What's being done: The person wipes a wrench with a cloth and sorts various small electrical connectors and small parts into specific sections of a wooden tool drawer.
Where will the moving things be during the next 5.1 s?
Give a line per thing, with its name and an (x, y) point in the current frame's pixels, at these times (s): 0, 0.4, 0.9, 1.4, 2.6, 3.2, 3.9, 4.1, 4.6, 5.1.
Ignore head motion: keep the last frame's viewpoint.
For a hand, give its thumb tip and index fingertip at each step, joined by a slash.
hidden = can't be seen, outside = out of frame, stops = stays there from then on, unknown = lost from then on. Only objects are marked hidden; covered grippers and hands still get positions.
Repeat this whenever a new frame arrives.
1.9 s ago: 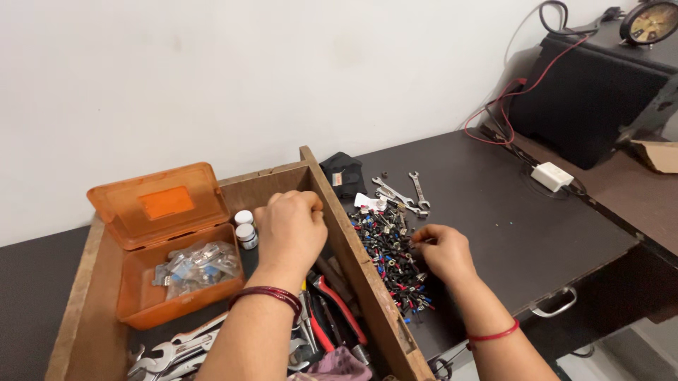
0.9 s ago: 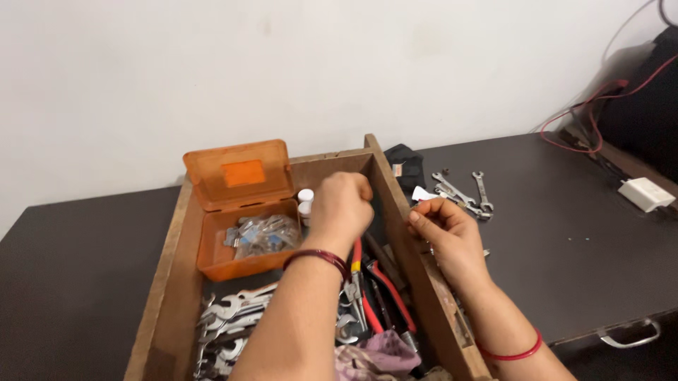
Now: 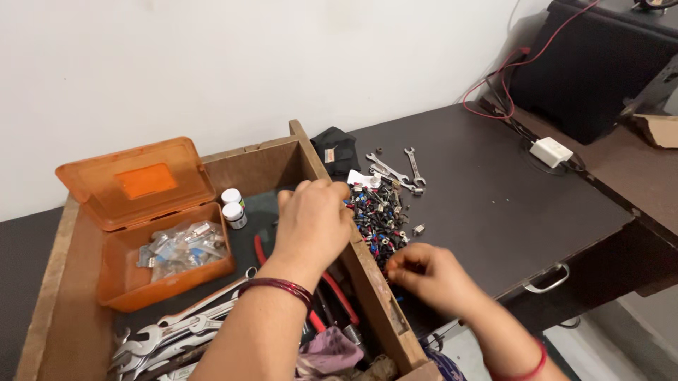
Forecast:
small silver open-end wrench: (413, 166) (413, 166) (413, 166) (412, 162) (404, 168) (395, 165) (281, 177) (236, 174) (191, 230) hidden
pink and cream patterned cloth: (328, 355) (328, 355) (328, 355) (328, 355) (328, 355) (328, 355) (328, 355) (328, 355) (335, 336) (213, 253)
pile of small multicolored connectors and screws: (379, 220) (392, 205) (391, 189) (389, 218) stops
left hand: (345, 211)/(346, 199) (375, 237)/(377, 218) (373, 236)/(367, 206) (368, 240)/(368, 207) (366, 236)/(367, 218) (334, 184)/(330, 175) (200, 145)/(212, 146) (226, 199)/(229, 202) (308, 363)/(312, 343) (179, 225)/(175, 210)
right hand: (390, 279)/(386, 277) (364, 281)/(356, 246) (364, 221)/(355, 205) (402, 176)/(404, 167) (410, 179)/(412, 174) (402, 167)/(395, 170) (282, 163)/(280, 177) (239, 157)/(237, 169) (207, 225)/(214, 236) (209, 242)/(198, 238)

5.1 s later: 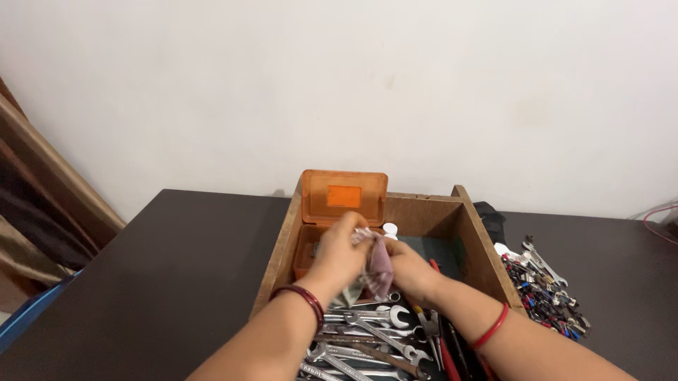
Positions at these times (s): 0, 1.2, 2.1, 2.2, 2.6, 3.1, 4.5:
small silver open-end wrench: (545, 265) (545, 265) (545, 265) (545, 265) (545, 265) (545, 265) (570, 253)
pink and cream patterned cloth: (371, 267) (377, 262) (320, 226) (324, 229) (372, 248) (476, 268) (448, 253)
left hand: (358, 235)/(357, 224) (384, 255)/(382, 244) (315, 207)/(305, 201) (318, 208)/(309, 203) (373, 241)/(364, 233) (472, 248)/(468, 244) (442, 237)/(440, 234)
right hand: (368, 257)/(359, 252) (391, 234)/(384, 227) (367, 287)/(359, 279) (368, 286)/(359, 277) (376, 264)/(373, 256) (470, 238)/(471, 229) (557, 262)/(558, 263)

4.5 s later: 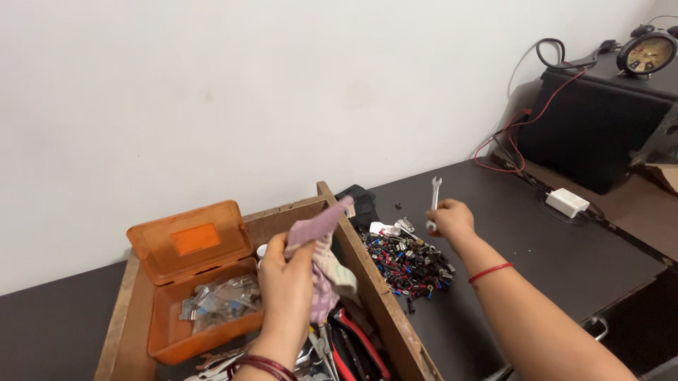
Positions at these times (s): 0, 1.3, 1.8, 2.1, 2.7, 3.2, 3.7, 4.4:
pink and cream patterned cloth: (322, 254) (169, 224) (263, 244) (338, 283) (322, 275) (294, 246) (264, 244) (323, 293)
small white packet: (383, 229) (383, 229) (383, 229) (383, 229) (382, 231) (392, 212) outside outside
left hand: (309, 242)/(309, 237) (145, 221)/(118, 213) (225, 217)/(221, 222) (326, 242)/(313, 239) (315, 248)/(302, 242) (283, 228)/(270, 223) (241, 215)/(235, 224) (319, 255)/(311, 249)
right hand: (429, 214)/(430, 213) (278, 323)/(259, 319) (324, 262)/(316, 258) (390, 215)/(387, 212) (396, 230)/(396, 226) (404, 218)/(405, 221) outside/(367, 374) (426, 238)/(430, 240)

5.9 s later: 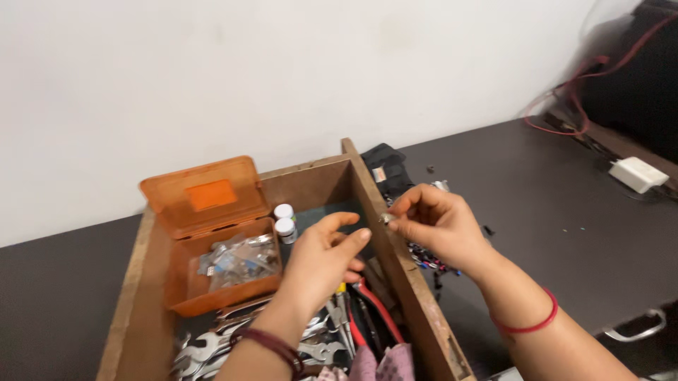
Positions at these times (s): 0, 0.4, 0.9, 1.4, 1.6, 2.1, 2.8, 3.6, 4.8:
small silver metal connector: (388, 219) (350, 230) (311, 240) (274, 250) stops
blue and silver D-sub connector: hidden hidden hidden (420, 204) (402, 224) (414, 246) (423, 241) hidden hidden
wire clip with red terminal: hidden hidden (435, 191) (414, 193) (400, 206) (398, 223) (394, 230) (403, 236) (397, 239)
left hand: (363, 233)/(358, 223) (349, 227)/(349, 226) (319, 240)/(299, 228) (369, 239)/(365, 233) (377, 231)/(376, 216) (409, 235)/(400, 201) (385, 230)/(384, 225) (406, 235)/(403, 230) (406, 241)/(389, 214)
right hand: (395, 227)/(398, 217) (370, 236)/(373, 229) (434, 196)/(436, 195) (418, 203)/(419, 200) (413, 209)/(406, 205) (412, 228)/(408, 225) (417, 225)/(413, 215) (414, 247)/(406, 236) (418, 244)/(417, 234)

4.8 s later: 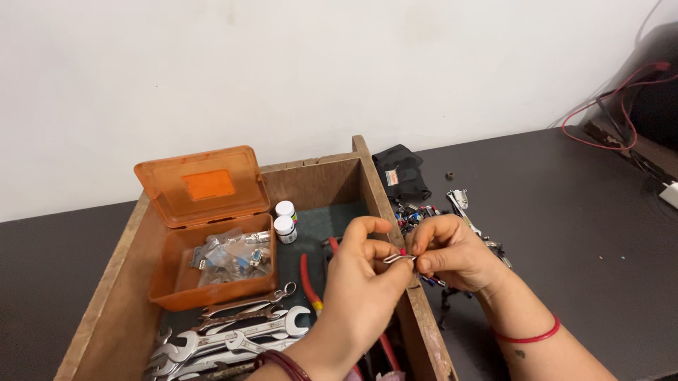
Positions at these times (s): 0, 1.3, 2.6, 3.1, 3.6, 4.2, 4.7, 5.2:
blue and silver D-sub connector: hidden hidden (387, 243) hidden hidden (256, 257) stops
left hand: (406, 262)/(390, 228) (410, 259)/(410, 248) (373, 237)/(364, 242) (237, 235)/(220, 238) (252, 213)/(248, 221) (399, 245)/(409, 253) (426, 226)/(436, 221) (430, 243)/(446, 207)
right hand: (421, 264)/(421, 253) (427, 273)/(422, 258) (439, 252)/(433, 243) (430, 232)/(421, 231) (502, 176)/(499, 191) (439, 243)/(435, 228) (444, 256)/(438, 243) (437, 231)/(437, 220)

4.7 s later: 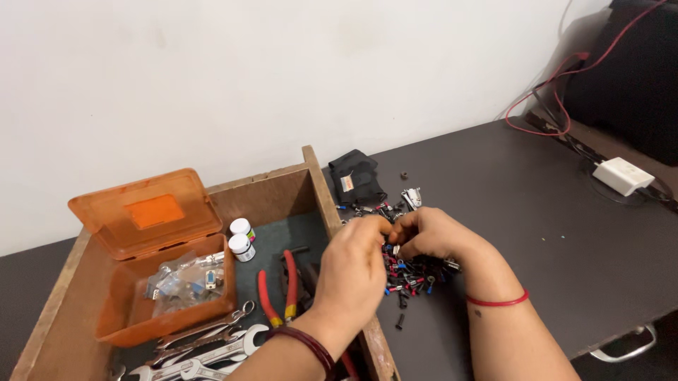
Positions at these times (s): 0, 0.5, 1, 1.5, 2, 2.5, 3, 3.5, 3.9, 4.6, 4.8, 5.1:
small silver metal part: (396, 250) (392, 248) (385, 247) (382, 250) (382, 253) (382, 253) (382, 252) (274, 216) hidden hidden hidden hidden
left hand: (371, 233)/(380, 226) (376, 248)/(388, 212) (386, 252)/(390, 233) (381, 257)/(387, 240) (377, 260)/(387, 242) (377, 261)/(387, 243) (379, 261)/(389, 243) (275, 219)/(279, 205) (190, 264)/(187, 252) (197, 269)/(186, 257) (208, 272)/(193, 262) (185, 275)/(177, 268)
right hand: (402, 257)/(396, 245) (394, 234)/(393, 223) (390, 244)/(383, 224) (378, 235)/(375, 228) (369, 265)/(372, 253) (367, 267)/(369, 256) (368, 267)/(369, 254) (366, 274)/(363, 260) (369, 248)/(370, 243) (369, 266)/(368, 253) stops

